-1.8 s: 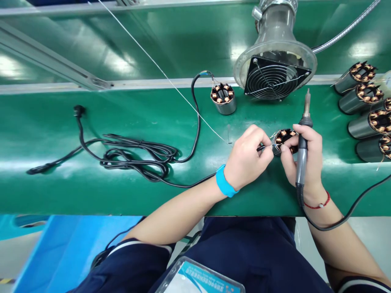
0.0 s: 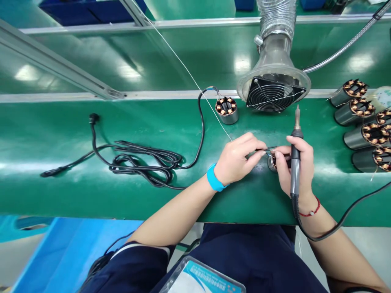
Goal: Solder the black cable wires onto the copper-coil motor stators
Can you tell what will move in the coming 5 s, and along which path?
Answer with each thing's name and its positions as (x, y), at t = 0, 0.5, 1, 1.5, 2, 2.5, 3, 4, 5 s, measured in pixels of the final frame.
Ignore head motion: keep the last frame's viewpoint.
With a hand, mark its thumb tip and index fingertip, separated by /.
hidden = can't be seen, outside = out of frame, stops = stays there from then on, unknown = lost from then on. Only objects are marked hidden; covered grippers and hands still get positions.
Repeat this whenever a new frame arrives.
soldering iron: (296, 163) (300, 166) (289, 166) (288, 167) (294, 166) (289, 170) (294, 170) (291, 180) (292, 181)
black power cable: (142, 170) (154, 170) (160, 171) (160, 174) (155, 174) (148, 174) (142, 173) (136, 176) (144, 176)
left hand: (263, 150)/(266, 154) (269, 154)/(268, 148) (273, 159)/(263, 161) (273, 157)/(263, 163) (274, 159)/(266, 162) (262, 157)/(268, 161) (264, 157)/(261, 161) (269, 169)/(264, 171) (270, 169)/(266, 169)
right hand: (276, 156)/(286, 139) (281, 157)/(290, 140) (274, 162)/(275, 147) (275, 161)/(276, 147) (280, 160)/(281, 145) (275, 162)/(276, 147) (276, 162)/(279, 150) (281, 170)/(281, 157) (274, 172)/(283, 157)

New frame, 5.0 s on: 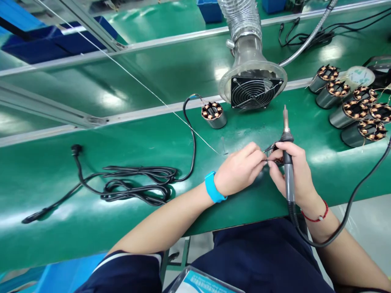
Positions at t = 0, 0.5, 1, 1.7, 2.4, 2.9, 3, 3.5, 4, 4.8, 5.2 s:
soldering iron: (288, 167) (299, 167) (295, 168) (288, 169) (299, 170) (295, 169) (296, 167) (293, 166) (292, 167) (290, 165) (294, 164)
copper-coil motor stator: (275, 153) (278, 152) (276, 153) (274, 153) (278, 152) (277, 153) (278, 153) (277, 152) (279, 151) (281, 149) (283, 149)
black power cable: (137, 192) (137, 191) (134, 192) (133, 192) (136, 193) (143, 190) (143, 190) (143, 190) (150, 188) (164, 184) (164, 182)
left hand: (265, 160)/(263, 162) (264, 162)/(266, 165) (264, 161)/(266, 162) (264, 164)/(256, 164) (270, 163)/(266, 169) (269, 162)/(265, 171) (270, 162)/(264, 169) (270, 163)/(265, 166) (271, 162)/(265, 165) (270, 161)/(264, 167) (270, 157)/(269, 167)
right hand: (270, 162)/(275, 144) (273, 165)/(283, 142) (271, 164)/(276, 142) (268, 164)/(269, 146) (276, 167)/(284, 144) (272, 165)/(277, 145) (273, 164)/(279, 142) (272, 163)/(276, 143) (274, 165)/(278, 146) (274, 163)/(276, 149) (276, 164)/(284, 150)

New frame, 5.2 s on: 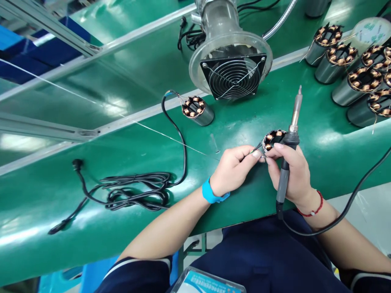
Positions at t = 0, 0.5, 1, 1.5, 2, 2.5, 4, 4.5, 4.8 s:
soldering iron: (287, 159) (291, 162) (289, 159) (284, 163) (283, 170) (294, 172) (283, 157) (284, 159) (291, 148)
black power cable: (138, 198) (136, 202) (137, 206) (126, 210) (109, 218) (129, 222) (162, 235) (151, 229) (130, 227)
left hand: (261, 152)/(263, 163) (257, 156)/(260, 158) (263, 157)/(264, 158) (251, 156)/(249, 160) (257, 161)/(259, 164) (260, 161)/(257, 167) (257, 154)/(254, 162) (256, 152)/(255, 158) (257, 153)/(259, 154)
right hand: (269, 160)/(272, 145) (269, 159)/(277, 141) (270, 159)/(276, 144) (267, 159)/(268, 143) (267, 164)/(267, 148) (268, 163)/(274, 144) (270, 154)/(267, 136) (272, 159)/(268, 141) (275, 148)/(276, 130)

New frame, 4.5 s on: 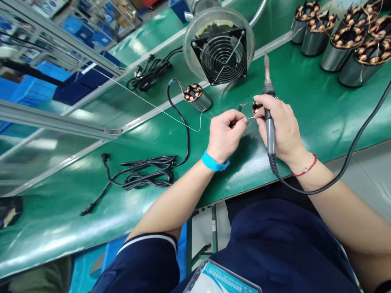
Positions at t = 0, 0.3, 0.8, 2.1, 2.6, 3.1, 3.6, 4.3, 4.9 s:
soldering iron: (269, 118) (274, 103) (315, 124) (302, 143) (301, 144) (309, 141) (302, 142) (293, 144) (300, 143)
copper-coil motor stator: (259, 110) (261, 106) (262, 99) stops
black power cable: (148, 180) (129, 179) (105, 178) (118, 171) (123, 168) (127, 167) (142, 168) (144, 168) (136, 168)
left hand: (245, 120)/(245, 126) (244, 117)/(247, 120) (245, 116)/(250, 116) (241, 115)/(245, 118) (240, 115)/(245, 119) (240, 116)/(245, 117) (238, 109)/(242, 117) (241, 108)/(240, 118) (242, 113)/(244, 117)
right hand: (258, 119)/(251, 100) (259, 108)/(256, 86) (296, 118)/(301, 94) (281, 137)/(278, 127) (278, 137)/(276, 127) (284, 130)/(285, 118) (278, 133)/(277, 123) (270, 138)/(269, 128) (277, 134)/(275, 122)

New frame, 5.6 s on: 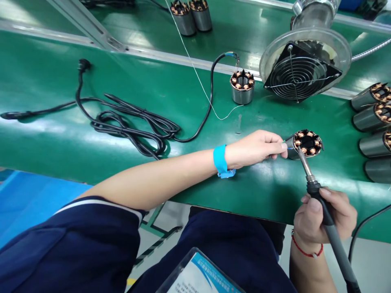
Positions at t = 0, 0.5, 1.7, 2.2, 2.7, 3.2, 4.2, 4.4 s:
soldering iron: (328, 224) (321, 218) (331, 215) (339, 172) (323, 160) (323, 161) (316, 158) (316, 159)
black power cable: (129, 133) (133, 134) (129, 135) (125, 135) (138, 137) (140, 140) (150, 139) (156, 138)
left hand: (289, 150)/(283, 159) (286, 150)/(278, 154) (285, 147)/(282, 158) (281, 151)/(283, 141) (290, 150)/(286, 150) (266, 147)/(270, 129) (286, 152)/(280, 152) (287, 150)/(280, 152)
right hand: (306, 200)/(316, 193) (299, 197)/(308, 188) (311, 190)/(326, 182) (311, 155)/(319, 139) (301, 154)/(315, 137) (304, 156)/(315, 137) (293, 153)/(308, 135) (296, 154)/(306, 135)

